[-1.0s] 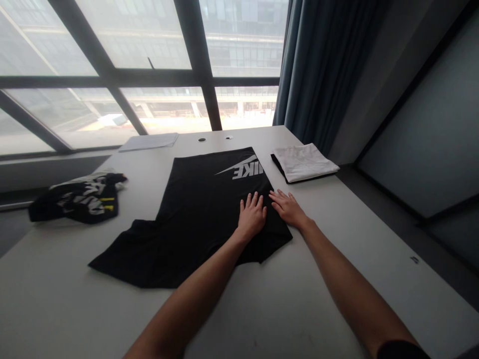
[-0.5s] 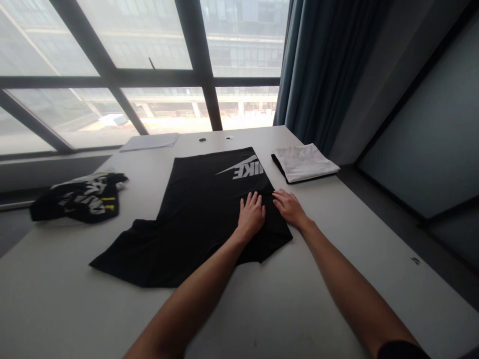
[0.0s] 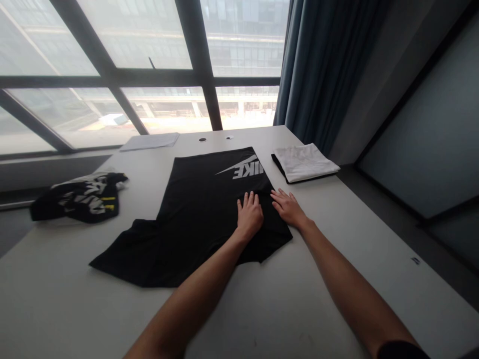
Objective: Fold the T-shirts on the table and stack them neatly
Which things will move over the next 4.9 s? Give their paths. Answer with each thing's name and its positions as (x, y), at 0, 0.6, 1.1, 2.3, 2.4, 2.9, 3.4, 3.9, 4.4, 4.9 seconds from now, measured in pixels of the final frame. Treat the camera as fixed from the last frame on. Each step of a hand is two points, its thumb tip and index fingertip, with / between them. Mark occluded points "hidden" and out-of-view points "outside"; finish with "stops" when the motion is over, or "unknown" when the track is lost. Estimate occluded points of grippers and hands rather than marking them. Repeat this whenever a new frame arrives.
left hand: (259, 205)/(258, 193) (269, 209)/(264, 196) (268, 208)/(264, 196) (287, 253)/(285, 229) (290, 257)/(288, 232) (294, 265)/(295, 240) (290, 257)/(289, 234) (293, 260)/(292, 236) unknown

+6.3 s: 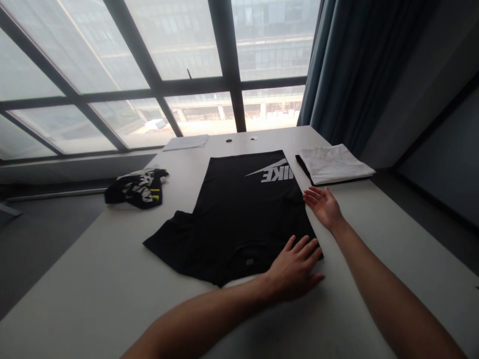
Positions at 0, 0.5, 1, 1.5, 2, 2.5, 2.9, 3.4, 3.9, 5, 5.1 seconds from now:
black Nike T-shirt: (245, 206) (249, 212) (254, 212) (255, 210) (255, 209) (257, 209) (256, 209) (257, 206) (255, 208) (249, 205) (251, 205)
left hand: (327, 278)/(326, 249) (303, 249)/(304, 228) (164, 235)/(157, 229) (160, 238)/(157, 239) (181, 224)/(188, 220) (199, 214)/(201, 212) (197, 215)/(197, 213) (207, 228)/(211, 214) (184, 235)/(192, 222) (190, 271)/(200, 250) (191, 265)/(199, 250)
right hand: (326, 185)/(312, 189) (322, 189)/(311, 190) (310, 189)/(301, 191) (219, 209)/(216, 215) (210, 216)/(211, 210) (213, 224)/(212, 209) (214, 223)/(212, 209) (213, 234)/(206, 228) (212, 232)/(206, 226) (219, 226)/(215, 228) (219, 226)/(216, 228)

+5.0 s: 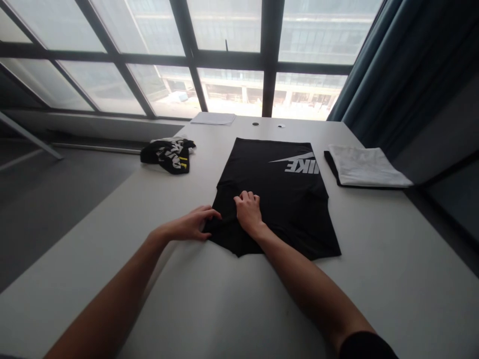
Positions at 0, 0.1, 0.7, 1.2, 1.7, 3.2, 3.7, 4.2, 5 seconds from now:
left hand: (213, 235)/(222, 220) (215, 231)/(222, 219) (223, 221)/(230, 205) (232, 202)/(232, 189) (239, 198)/(239, 186) (238, 203)/(237, 188) (232, 203)/(231, 189) (218, 194)/(220, 187) (208, 196)/(211, 184)
right hand: (241, 203)/(237, 203) (241, 203)/(237, 203) (243, 205)/(237, 203) (241, 204)/(237, 204) (297, 190)/(285, 181) (313, 205)/(311, 195) (322, 203)/(321, 189) (338, 199)/(335, 189) (330, 200)/(327, 193)

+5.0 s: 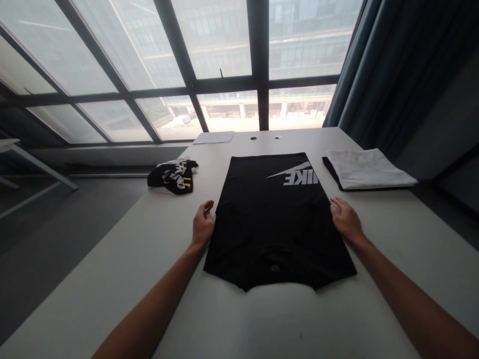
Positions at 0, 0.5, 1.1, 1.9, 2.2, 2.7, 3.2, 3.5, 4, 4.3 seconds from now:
left hand: (211, 213)/(213, 201) (220, 217)/(223, 204) (219, 214)/(224, 205) (233, 219)/(235, 205) (237, 224)/(237, 209) stops
right hand: (333, 206)/(329, 199) (331, 206)/(329, 199) (331, 206)/(329, 199) (343, 204)/(335, 198) (339, 203)/(335, 198) (337, 207)/(336, 205) stops

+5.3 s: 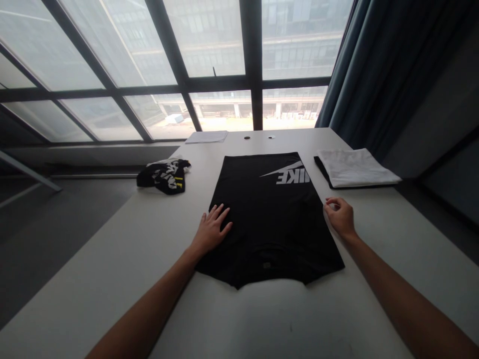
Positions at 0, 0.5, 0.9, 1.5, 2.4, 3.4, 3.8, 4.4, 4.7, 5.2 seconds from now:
right hand: (326, 205)/(326, 204) (325, 204)/(325, 203) (325, 204)/(325, 204) (323, 203)/(320, 202) (303, 215)/(305, 202) (302, 216)/(305, 203) (302, 216)/(305, 203) (313, 247)/(304, 242) (331, 273)/(322, 267) (334, 269)/(326, 269)

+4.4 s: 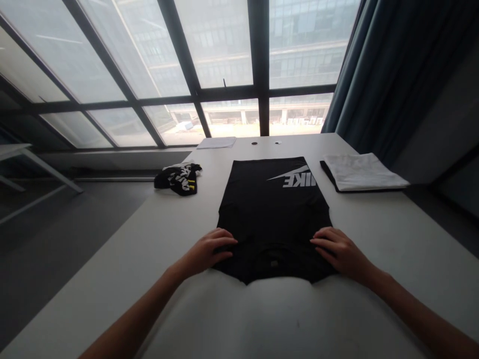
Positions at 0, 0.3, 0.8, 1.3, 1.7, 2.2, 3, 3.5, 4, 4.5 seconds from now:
black Nike T-shirt: (272, 209) (272, 210) (273, 209) (274, 223) (276, 213) (274, 209) (273, 202) stops
left hand: (231, 253)/(238, 244) (221, 274)/(228, 267) (219, 271)/(226, 268) (208, 283)/(216, 284) (222, 222)/(220, 225) (226, 220)/(229, 215) (229, 200)/(231, 195) (231, 200)/(232, 193) (212, 216)/(212, 209) (218, 225)/(216, 218)
right hand: (319, 247)/(310, 242) (337, 274)/(328, 267) (340, 269)/(333, 269) (355, 285)/(348, 286) (329, 221)/(331, 226) (315, 213)/(315, 211) (306, 190)/(306, 188) (306, 193)/(306, 190) (329, 202)/(328, 200) (331, 221)/(331, 215)

